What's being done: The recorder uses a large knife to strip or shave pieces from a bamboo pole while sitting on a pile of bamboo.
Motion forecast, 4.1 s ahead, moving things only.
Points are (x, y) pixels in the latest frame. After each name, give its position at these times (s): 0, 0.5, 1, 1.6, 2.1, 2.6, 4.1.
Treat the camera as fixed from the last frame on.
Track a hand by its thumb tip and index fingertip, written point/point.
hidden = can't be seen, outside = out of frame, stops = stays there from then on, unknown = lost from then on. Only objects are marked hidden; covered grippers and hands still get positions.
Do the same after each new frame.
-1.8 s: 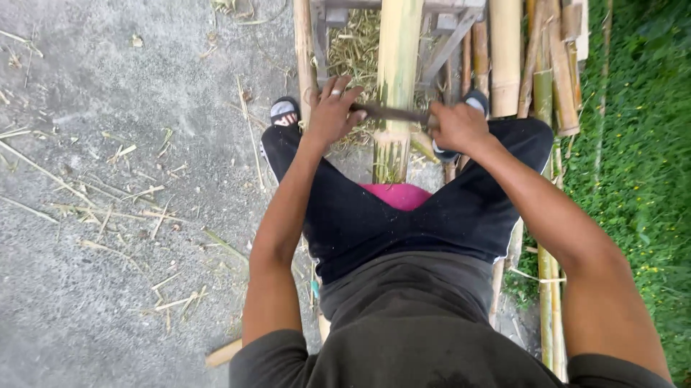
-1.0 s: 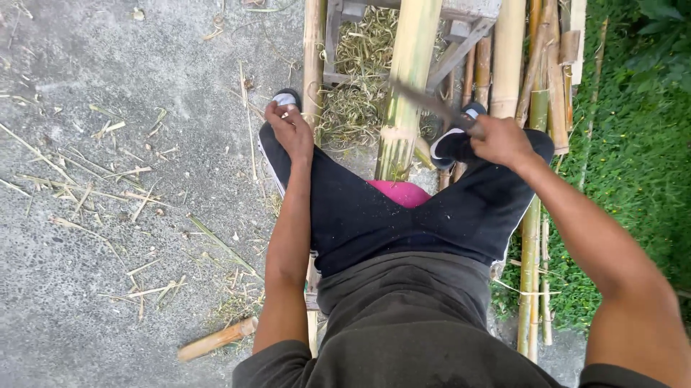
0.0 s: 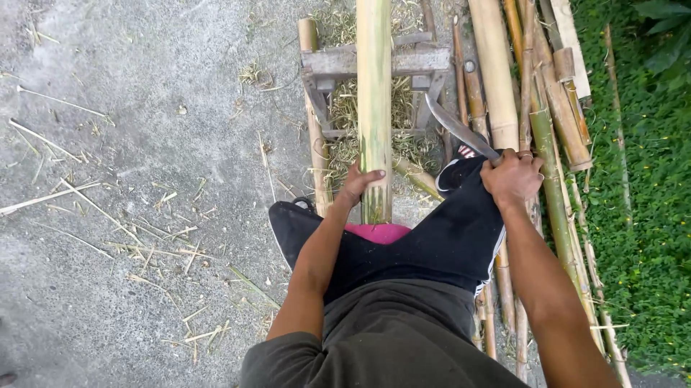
large curved knife: (469, 136) (461, 126) (460, 134) (439, 142) (388, 141) (388, 87) (391, 141)
thick partly shaved bamboo pole: (375, 114) (375, 115) (377, 131) stops
left hand: (385, 175)/(375, 153) (394, 170)/(352, 152) (393, 176)/(364, 158) (393, 177)/(354, 158) (367, 141)/(360, 131) (372, 83)/(357, 82) (377, 143)/(361, 144)
right hand: (486, 164)/(504, 159) (479, 153)/(496, 150) (479, 159)/(495, 154) (467, 158)/(478, 155) (417, 152)/(418, 138) (420, 104)/(424, 94) (423, 154)/(428, 146)

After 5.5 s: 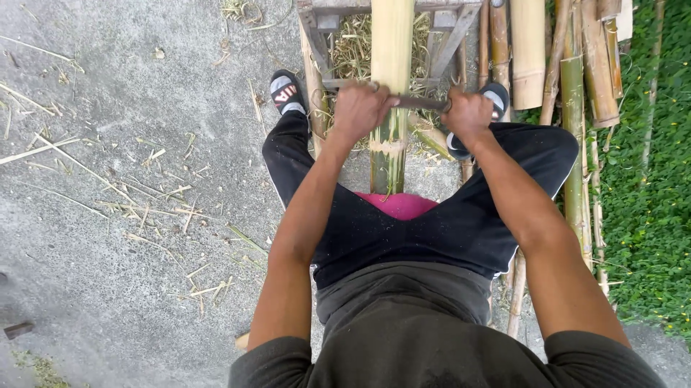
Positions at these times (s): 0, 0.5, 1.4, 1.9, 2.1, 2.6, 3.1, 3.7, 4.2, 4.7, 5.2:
large curved knife: (412, 102) (413, 75) (410, 129) (413, 100) (411, 130) (407, 132) (406, 122) (408, 131) (411, 90) (419, 118) (411, 134)
left hand: (398, 103)/(380, 103) (398, 71)/(381, 73) (396, 124)/(379, 125) (401, 103)/(384, 103) (398, 128)/(381, 129) (396, 127)/(380, 126) (392, 114)/(378, 112) (394, 138)/(380, 136) (356, 129)/(345, 111) (282, 93)/(253, 76) (290, 148)/(270, 138)
right hand: (445, 112)/(451, 104) (449, 82)/(452, 75) (444, 126)/(444, 120) (443, 107)/(444, 101) (440, 125)/(440, 122) (442, 129)/(443, 123) (441, 123)/(448, 117) (442, 138)/(445, 134) (443, 126)/(444, 114) (445, 122)/(448, 113) (449, 133)/(449, 125)

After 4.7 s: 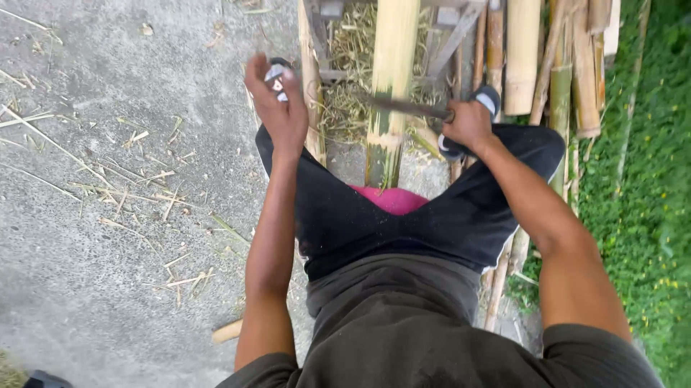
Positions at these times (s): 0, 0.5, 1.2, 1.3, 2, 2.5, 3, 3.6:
large curved knife: (419, 109) (410, 125) (407, 118) (404, 116) (405, 123) (411, 118) (413, 139) (405, 136)
left hand: (287, 71)/(258, 50) (286, 132)/(266, 120) (284, 128)/(269, 119) (285, 127)/(270, 118) (285, 128)/(271, 121) (286, 126)/(272, 118) (287, 134)/(273, 127) (286, 126)/(271, 116)
right hand: (445, 114)/(448, 105) (447, 125)/(448, 117) (437, 120)/(436, 111) (440, 123)/(436, 113) (441, 131)/(440, 123) (444, 120)/(440, 112) (438, 137)/(442, 129) (443, 138)/(442, 128)

